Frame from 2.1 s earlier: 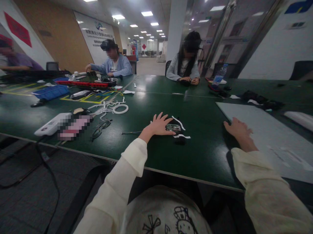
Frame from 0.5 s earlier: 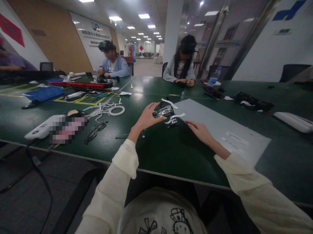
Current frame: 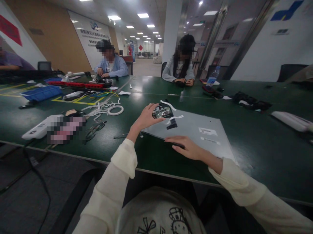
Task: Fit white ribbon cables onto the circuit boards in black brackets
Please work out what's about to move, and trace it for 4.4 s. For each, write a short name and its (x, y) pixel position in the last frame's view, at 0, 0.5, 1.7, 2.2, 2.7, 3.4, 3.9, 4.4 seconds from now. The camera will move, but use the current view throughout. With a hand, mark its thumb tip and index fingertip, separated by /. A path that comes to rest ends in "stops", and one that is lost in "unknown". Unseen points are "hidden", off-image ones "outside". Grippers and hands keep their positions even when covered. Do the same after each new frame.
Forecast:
circuit board in black bracket: (163, 113) (170, 121) (170, 126) (170, 126) (173, 127) stops
large grey display panel: (191, 132) (174, 131) (171, 132) stops
white ribbon strip: (175, 118) (181, 130) (179, 135) stops
left hand: (164, 119)/(160, 105) (172, 129)/(168, 113) (172, 133)/(169, 117) (172, 130)/(168, 117) (173, 120)/(175, 119) (173, 121)/(173, 120) stops
right hand: (172, 147)/(164, 142) (171, 158)/(160, 152) (170, 160)/(161, 156) (170, 159)/(161, 156) (187, 125)/(181, 123) (185, 131)/(178, 129) (187, 130)/(183, 132) (180, 133)/(181, 135)

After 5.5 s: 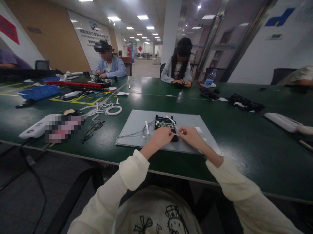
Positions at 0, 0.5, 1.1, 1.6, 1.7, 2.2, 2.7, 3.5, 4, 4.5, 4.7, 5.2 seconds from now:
white ribbon strip: (147, 127) (147, 127) (147, 129) (147, 129) (148, 128) (148, 128) (149, 124) (146, 121) (146, 121) (145, 125) stops
white ribbon strip: (176, 134) (176, 135) (171, 135) (169, 136) (170, 135) (175, 135) stops
left hand: (172, 133)/(170, 136) (171, 135)/(166, 135) (148, 119)/(148, 120) (146, 120)/(147, 121) (147, 120)/(148, 119) (147, 118)/(146, 116) (149, 115)/(147, 113) (146, 113)/(145, 112) (146, 113)/(144, 112) (146, 117)/(144, 116) (145, 121)/(145, 119) (144, 123)/(144, 121)
right hand: (179, 133)/(179, 135) (182, 134)/(181, 131) (176, 135)/(173, 133) (174, 137)/(169, 135) (171, 137)/(166, 134) (149, 139)/(148, 133) (151, 138)/(149, 132) (148, 136)/(144, 127) (148, 137)/(141, 130) (147, 140)/(141, 137) (149, 139)/(146, 139) (150, 137)/(146, 135)

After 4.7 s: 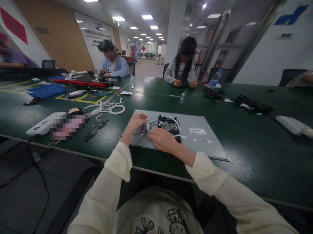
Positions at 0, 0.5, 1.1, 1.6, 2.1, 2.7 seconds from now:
left hand: (148, 121)/(148, 119) (147, 123)/(147, 121) (147, 123)/(146, 121) (146, 122)/(146, 121) (144, 124)/(148, 120) (139, 120)/(141, 116)
right hand: (152, 139)/(149, 139) (153, 138)/(149, 135) (153, 138)/(147, 134) (152, 139)/(146, 135) (152, 141)/(146, 137) (149, 150)/(144, 140)

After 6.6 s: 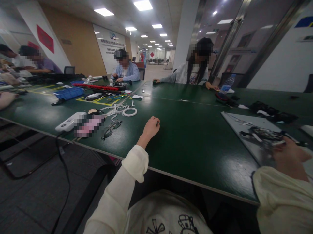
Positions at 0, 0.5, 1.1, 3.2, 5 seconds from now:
circuit board in black bracket: hidden (266, 134) (259, 118) (170, 129) (169, 128)
white ribbon strip: hidden (296, 141) (278, 124) (227, 118) (173, 134)
left hand: (158, 124)/(161, 124) (159, 124)/(161, 123) (159, 123)/(161, 121) (177, 127)/(176, 122) (180, 126)/(179, 124)

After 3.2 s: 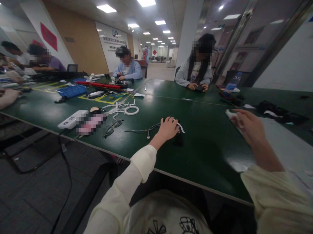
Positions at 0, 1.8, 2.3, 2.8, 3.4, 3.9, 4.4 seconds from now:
large grey display panel: (276, 143) (276, 143) (276, 143) (276, 143) (276, 143) (276, 143) (281, 150)
white ribbon strip: hidden hidden (199, 128) (172, 121) (170, 126) (168, 128) (161, 128)
white ribbon strip: (233, 118) (175, 134) (175, 133) (175, 133) (177, 134) (170, 135) (163, 134)
left hand: (179, 126)/(179, 122) (182, 125)/(181, 124) (182, 125)/(181, 124) (180, 127)/(181, 128) (181, 128)/(182, 125) (183, 130)/(181, 123) (177, 138)/(176, 124)

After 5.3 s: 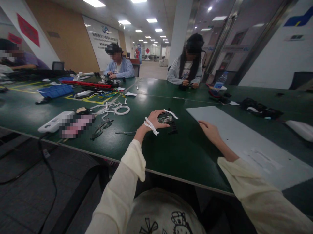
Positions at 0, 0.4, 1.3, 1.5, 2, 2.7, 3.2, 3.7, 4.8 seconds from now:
circuit board in black bracket: (165, 119) (166, 116) (176, 127) stops
large grey display panel: (240, 138) (211, 136) (179, 135) stops
white ribbon strip: (150, 124) (150, 123) (163, 127) (163, 127) (163, 127) (163, 127) (166, 124) (160, 124) (164, 128)
white ribbon strip: (151, 129) (151, 127) (164, 133) (164, 133) (164, 133) (165, 132) (169, 130) (164, 129) (167, 134)
left hand: (168, 126)/(165, 113) (169, 124)/(166, 112) (178, 135)/(175, 123) (177, 135)/(176, 123) (178, 135)/(178, 121) (180, 128)/(178, 123) (179, 120)/(179, 121) (168, 119)/(164, 121) (174, 124)/(167, 122)
right hand: (200, 123)/(197, 122) (178, 137)/(172, 134) (166, 162)/(157, 155) (166, 162)/(156, 156) (165, 162)/(156, 156) (165, 160)/(156, 155) (165, 160)/(156, 156) (165, 160)/(157, 158) (165, 160)/(158, 159)

